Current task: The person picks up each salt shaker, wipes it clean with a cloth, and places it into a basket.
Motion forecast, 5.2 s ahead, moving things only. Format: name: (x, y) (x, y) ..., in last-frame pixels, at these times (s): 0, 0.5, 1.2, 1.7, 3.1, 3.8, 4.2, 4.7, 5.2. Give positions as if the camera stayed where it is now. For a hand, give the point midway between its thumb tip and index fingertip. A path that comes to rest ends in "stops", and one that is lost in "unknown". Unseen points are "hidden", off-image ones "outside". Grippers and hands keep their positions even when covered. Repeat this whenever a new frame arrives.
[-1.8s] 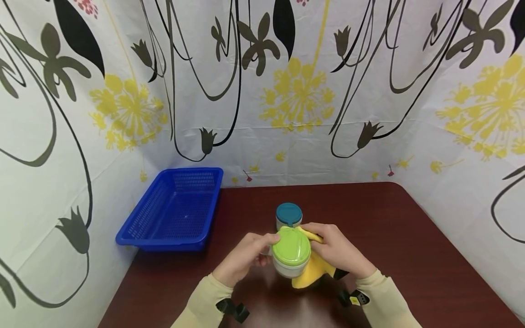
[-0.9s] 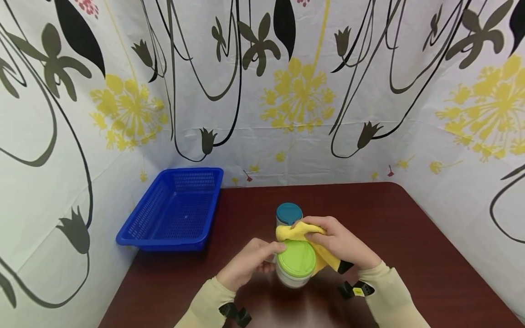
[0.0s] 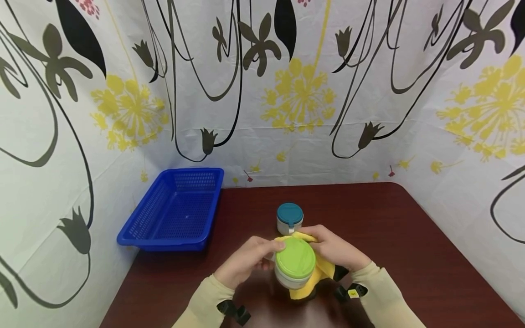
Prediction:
salt shaker with green lid: (295, 262) (298, 268) (297, 265) (291, 254) (249, 200) (200, 166) (185, 166) (178, 179) (177, 191)
yellow and black cloth: (321, 266) (323, 253) (324, 261) (316, 267) (317, 225) (346, 207) (360, 207) (369, 216) (366, 220)
left hand: (286, 252) (289, 256) (288, 253) (284, 245) (242, 203) (191, 171) (180, 167) (173, 178) (173, 189)
right hand: (300, 245) (302, 240) (301, 244) (298, 238) (329, 207) (362, 188) (376, 188) (384, 195) (384, 201)

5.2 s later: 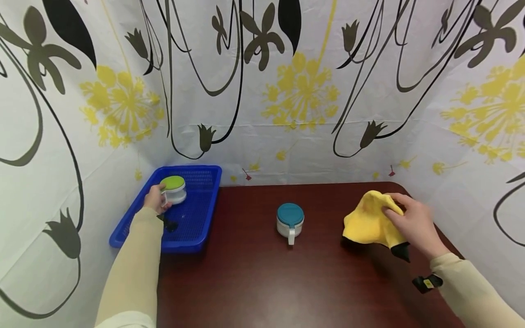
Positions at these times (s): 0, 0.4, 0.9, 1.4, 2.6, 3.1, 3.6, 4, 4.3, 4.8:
yellow and black cloth: (371, 222) (364, 226) (361, 233) (358, 239) (359, 242) stops
left hand: (169, 187) (171, 191) (167, 196) (165, 182) (281, 219) (295, 230) (297, 232) (298, 231) stops
right hand: (388, 203) (380, 208) (369, 217) (358, 227) (362, 218) (359, 223) (352, 230) (348, 232) stops

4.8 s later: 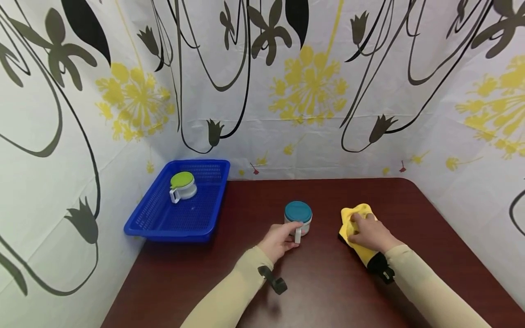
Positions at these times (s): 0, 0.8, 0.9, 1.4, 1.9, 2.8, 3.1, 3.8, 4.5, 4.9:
salt shaker with teal lid: (298, 218) (297, 221) (296, 221) (283, 220) (278, 216) (280, 213) (280, 214) (277, 214) (277, 222) (279, 226)
yellow and black cloth: (361, 239) (359, 238) (359, 239) (355, 242) (349, 242) (313, 239) (308, 241) (304, 251) (306, 254) (309, 249)
left hand: (307, 226) (301, 226) (300, 225) (287, 226) (278, 222) (284, 221) (285, 223) (280, 225) (278, 233) (277, 237)
right hand: (354, 229) (352, 229) (351, 229) (348, 230) (341, 228) (306, 230) (301, 228) (299, 237) (302, 239) (306, 233)

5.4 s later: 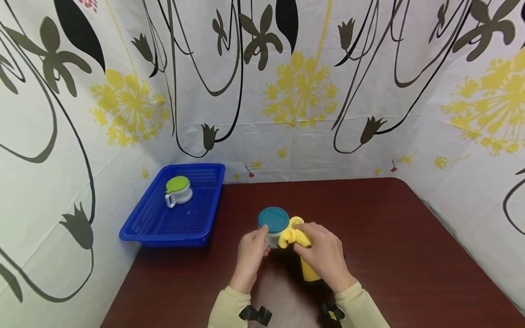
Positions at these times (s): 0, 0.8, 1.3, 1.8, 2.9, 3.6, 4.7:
salt shaker with teal lid: (273, 225) (270, 223) (272, 229) (276, 228) (279, 229) (286, 234) (279, 226)
yellow and black cloth: (303, 246) (301, 247) (305, 240) (308, 237) (310, 243) (314, 240) (306, 251)
right hand: (300, 236) (298, 238) (305, 227) (306, 227) (306, 231) (318, 218) (310, 223)

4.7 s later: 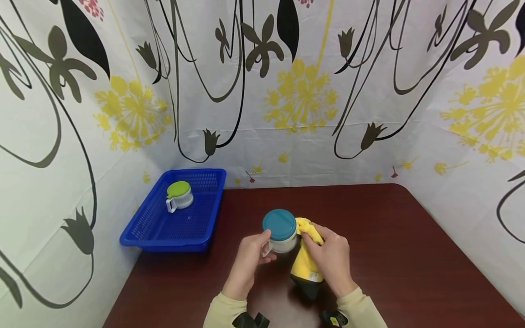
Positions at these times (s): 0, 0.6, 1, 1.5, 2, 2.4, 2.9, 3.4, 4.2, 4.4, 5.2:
salt shaker with teal lid: (280, 231) (280, 240) (282, 242) (287, 244) (285, 243) (288, 249) (290, 253) (287, 248) (289, 254) (292, 256) (297, 260)
yellow and black cloth: (307, 256) (309, 259) (311, 252) (314, 261) (314, 261) (316, 255) (318, 255) (313, 263) (316, 258) (318, 257) (324, 265)
left hand: (273, 242) (270, 246) (277, 245) (281, 245) (272, 245) (277, 248) (281, 249) (274, 248) (280, 246) (283, 247) (287, 250)

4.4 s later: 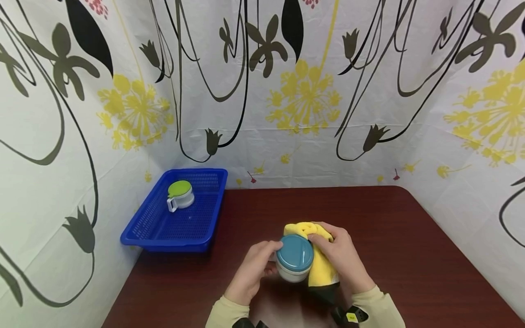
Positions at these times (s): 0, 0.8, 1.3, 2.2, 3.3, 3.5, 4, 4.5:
salt shaker with teal lid: (294, 258) (300, 262) (298, 261) (303, 266) (304, 270) (304, 272) (300, 270) (306, 272)
yellow and black cloth: (321, 259) (326, 267) (324, 266) (328, 255) (331, 265) (329, 258) (320, 245) (316, 246)
left hand: (285, 248) (290, 252) (289, 250) (294, 255) (295, 258) (295, 258) (292, 255) (298, 255)
right hand: (311, 231) (309, 234) (309, 236) (318, 230) (306, 243) (307, 241) (310, 238) (307, 242)

